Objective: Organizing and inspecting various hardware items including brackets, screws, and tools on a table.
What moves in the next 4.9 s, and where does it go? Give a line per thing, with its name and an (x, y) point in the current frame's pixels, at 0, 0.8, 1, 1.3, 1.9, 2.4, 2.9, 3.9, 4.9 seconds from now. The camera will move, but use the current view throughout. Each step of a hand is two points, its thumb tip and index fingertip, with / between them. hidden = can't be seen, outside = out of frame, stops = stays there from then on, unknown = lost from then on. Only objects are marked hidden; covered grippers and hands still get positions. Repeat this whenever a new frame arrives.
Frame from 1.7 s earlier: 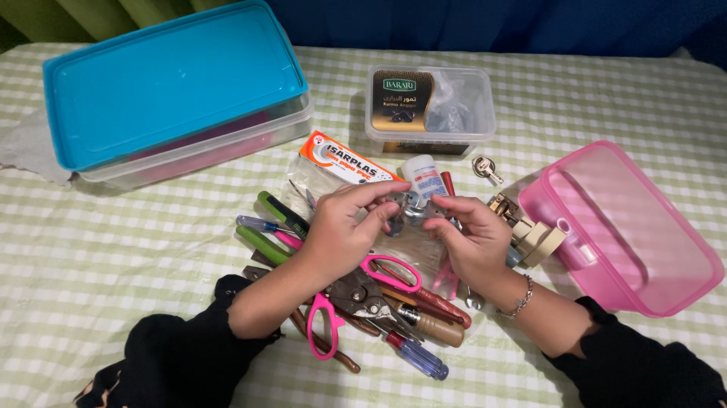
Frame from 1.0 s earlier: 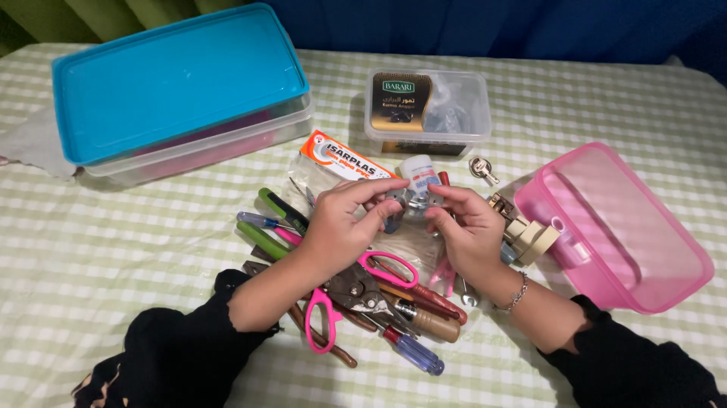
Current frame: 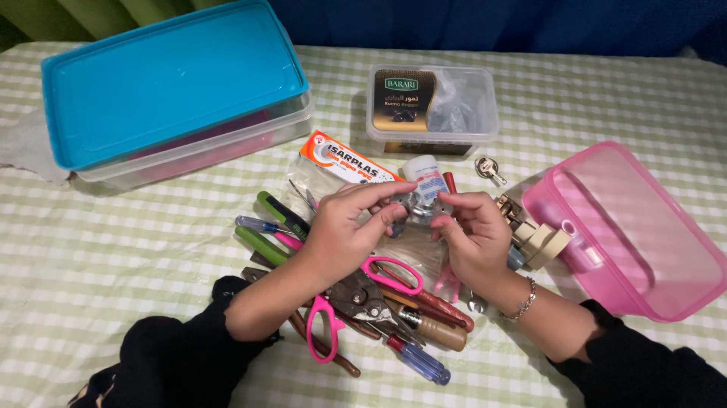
left hand: (401, 210)/(410, 185) (402, 212)/(411, 186) (405, 217)/(412, 188) (404, 216)/(412, 194) (401, 217)/(404, 214) (402, 215)/(390, 222) (403, 223)/(401, 193) (399, 209)/(403, 178) (401, 212)/(407, 184)
right hand: (439, 218)/(446, 200) (439, 219)/(445, 200) (441, 221)/(445, 203) (446, 225)/(444, 208) (449, 217)/(443, 201) (433, 236)/(437, 212) (445, 218)/(443, 196) (446, 218)/(448, 186) (435, 223)/(436, 196)

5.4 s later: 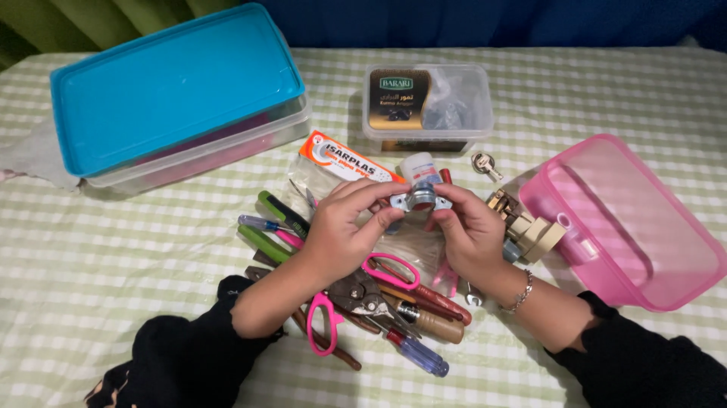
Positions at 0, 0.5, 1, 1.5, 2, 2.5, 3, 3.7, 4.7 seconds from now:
silver metal pipe clamp: (421, 198) (417, 203) (412, 205) (410, 201) (419, 196) (463, 191) (458, 183) hidden (454, 181)
silver metal pipe clamp: hidden hidden hidden hidden hidden (395, 214) (401, 202) (409, 198) hidden
silver metal pipe clamp: hidden hidden hidden hidden hidden hidden (401, 225) (425, 191) (410, 227)
left hand: (400, 214)/(404, 187) (403, 224)/(406, 194) (390, 211)/(405, 182) (394, 215)/(404, 180) (405, 229)/(404, 173) (395, 228)/(401, 204) (404, 221)/(405, 193) (404, 211)/(403, 183) (400, 211)/(413, 194)
right hand: (438, 210)/(435, 188) (432, 208)/(426, 186) (421, 223)/(429, 198) (420, 220)/(429, 197) (426, 212)/(438, 187) (464, 211)/(458, 177) (460, 197)/(481, 189) (428, 202)/(433, 167) (424, 211)/(422, 192)

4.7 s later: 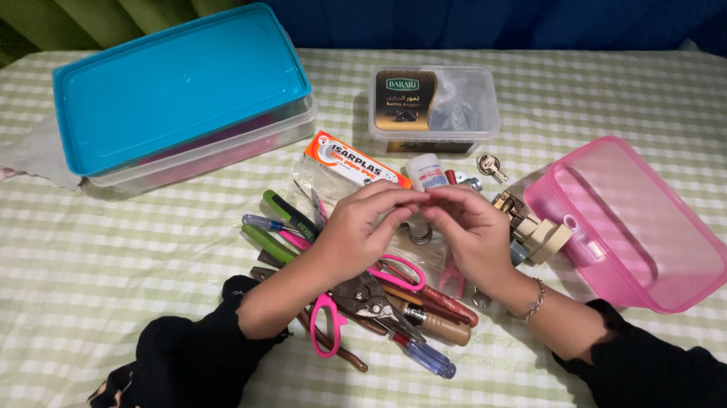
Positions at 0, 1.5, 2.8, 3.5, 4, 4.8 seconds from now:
silver metal pipe clamp: hidden (428, 191) (416, 209) (428, 208) (418, 214) (419, 200)
silver metal pipe clamp: (419, 230) (418, 209) hidden (419, 222) (415, 231) (425, 209)
left hand: (410, 214)/(423, 196) (420, 241)/(413, 195) (405, 249)/(407, 225) (415, 248)/(404, 217) (409, 229)/(410, 201) (400, 214)/(402, 186)
right hand: (432, 213)/(430, 194) (438, 214)/(438, 183) (424, 223)/(417, 199) (441, 211)/(434, 189) (424, 231)/(419, 211) (433, 221)/(432, 194)

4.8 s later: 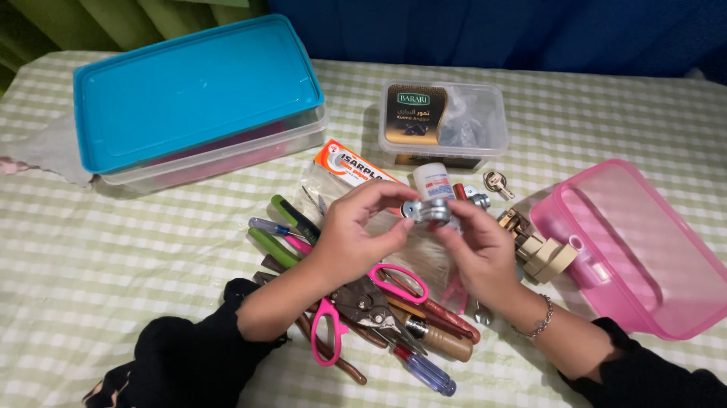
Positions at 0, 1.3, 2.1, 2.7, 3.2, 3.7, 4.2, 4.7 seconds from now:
silver metal pipe clamp: (429, 210) (435, 216) (426, 219) (445, 209) (419, 209) (430, 225) (430, 218) (429, 213)
silver metal pipe clamp: (436, 219) (425, 240) (424, 245) (455, 230) (433, 245) (406, 263) stops
left hand: (410, 223)/(413, 195) (425, 264)/(434, 209) (427, 267)/(420, 217) (421, 257)/(422, 203) (414, 243)/(414, 176) (405, 247)/(425, 188) (407, 217)/(413, 169) (414, 225)/(420, 188)
right hand: (442, 232)/(442, 205) (436, 237)/(436, 192) (439, 253)/(424, 196) (456, 241)/(431, 218) (430, 259)/(420, 232) (451, 233)/(448, 202) (446, 234)/(445, 204) (442, 234)/(450, 208)

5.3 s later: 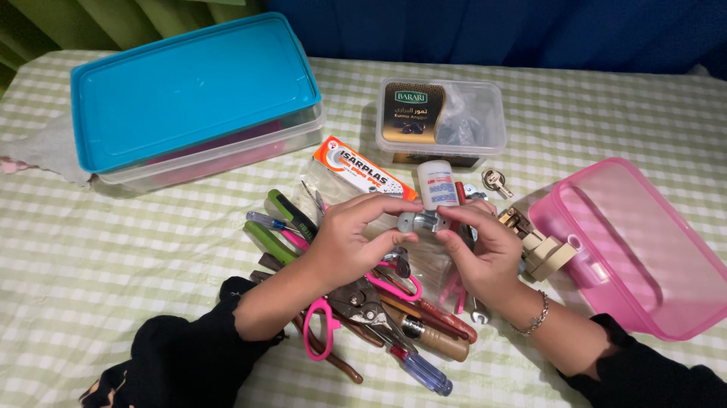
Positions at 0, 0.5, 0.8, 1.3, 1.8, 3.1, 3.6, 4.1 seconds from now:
silver metal pipe clamp: (424, 222) (417, 217) (421, 218) (420, 216) (422, 222) (425, 226) (426, 226) (425, 240)
left hand: (402, 235)/(414, 206) (403, 221)/(414, 194) (406, 228)/(413, 200) (405, 225)/(416, 196) (406, 229)/(414, 197) (409, 236)/(417, 206) (415, 245)/(417, 213) (414, 257)/(415, 228)
right hand: (437, 236)/(442, 211) (429, 247)/(438, 222) (434, 236)/(440, 210) (434, 238)/(451, 206) (438, 242)/(446, 218) (439, 242)/(447, 220) (443, 239)/(448, 215) (444, 246)/(449, 227)

